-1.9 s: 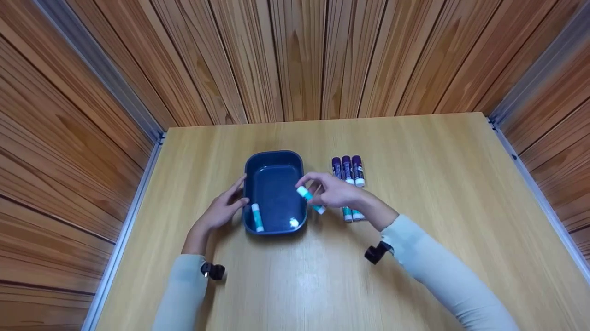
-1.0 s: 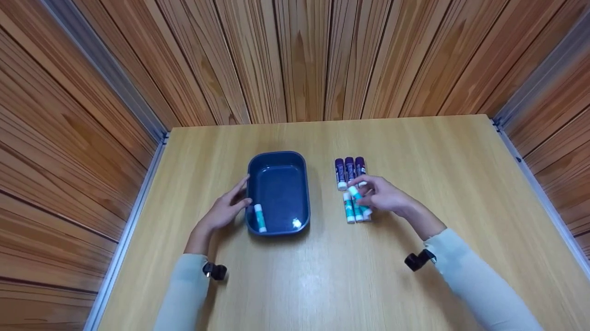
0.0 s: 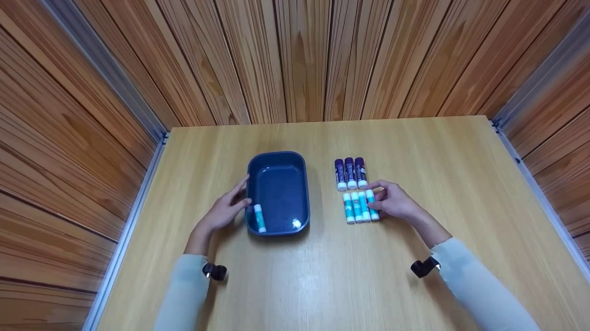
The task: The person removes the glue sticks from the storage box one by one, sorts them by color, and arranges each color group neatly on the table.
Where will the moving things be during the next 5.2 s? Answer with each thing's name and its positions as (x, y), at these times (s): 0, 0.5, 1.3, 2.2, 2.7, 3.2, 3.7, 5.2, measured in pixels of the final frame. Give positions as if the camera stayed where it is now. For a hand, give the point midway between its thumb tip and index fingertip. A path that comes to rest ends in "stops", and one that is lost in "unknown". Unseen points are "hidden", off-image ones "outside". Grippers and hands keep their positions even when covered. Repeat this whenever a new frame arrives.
teal and white glue stick: (260, 218) (260, 218) (260, 218) (260, 218) (260, 218) (260, 218) (260, 218) (274, 226)
right hand: (371, 198) (371, 199) (373, 192) (321, 197) (289, 202) (273, 204) (266, 207) (269, 223)

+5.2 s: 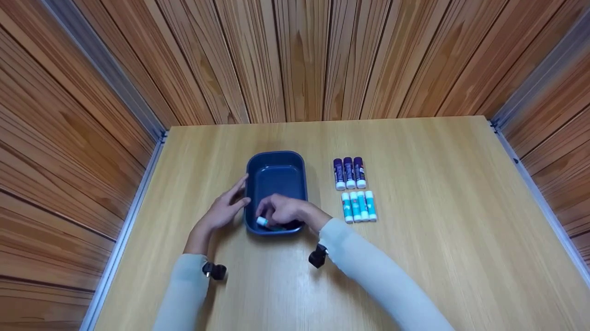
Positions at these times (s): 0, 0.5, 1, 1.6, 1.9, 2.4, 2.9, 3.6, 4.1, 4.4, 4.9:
teal and white glue stick: (272, 225) (270, 221) (278, 215) (299, 208) (314, 206) (340, 202) (363, 201) (377, 198) (380, 203) stops
right hand: (267, 223) (264, 218) (273, 212) (293, 203) (308, 200) (334, 195) (359, 194) (375, 190) (379, 194) stops

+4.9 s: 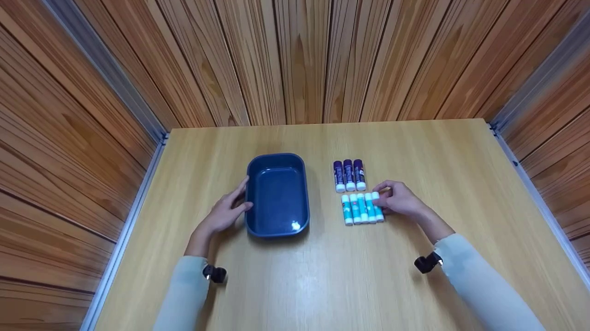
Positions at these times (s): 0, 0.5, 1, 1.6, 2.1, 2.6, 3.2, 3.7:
right hand: (377, 198) (374, 195) (371, 178) (365, 177) (366, 177) (374, 192) (370, 196) (368, 196)

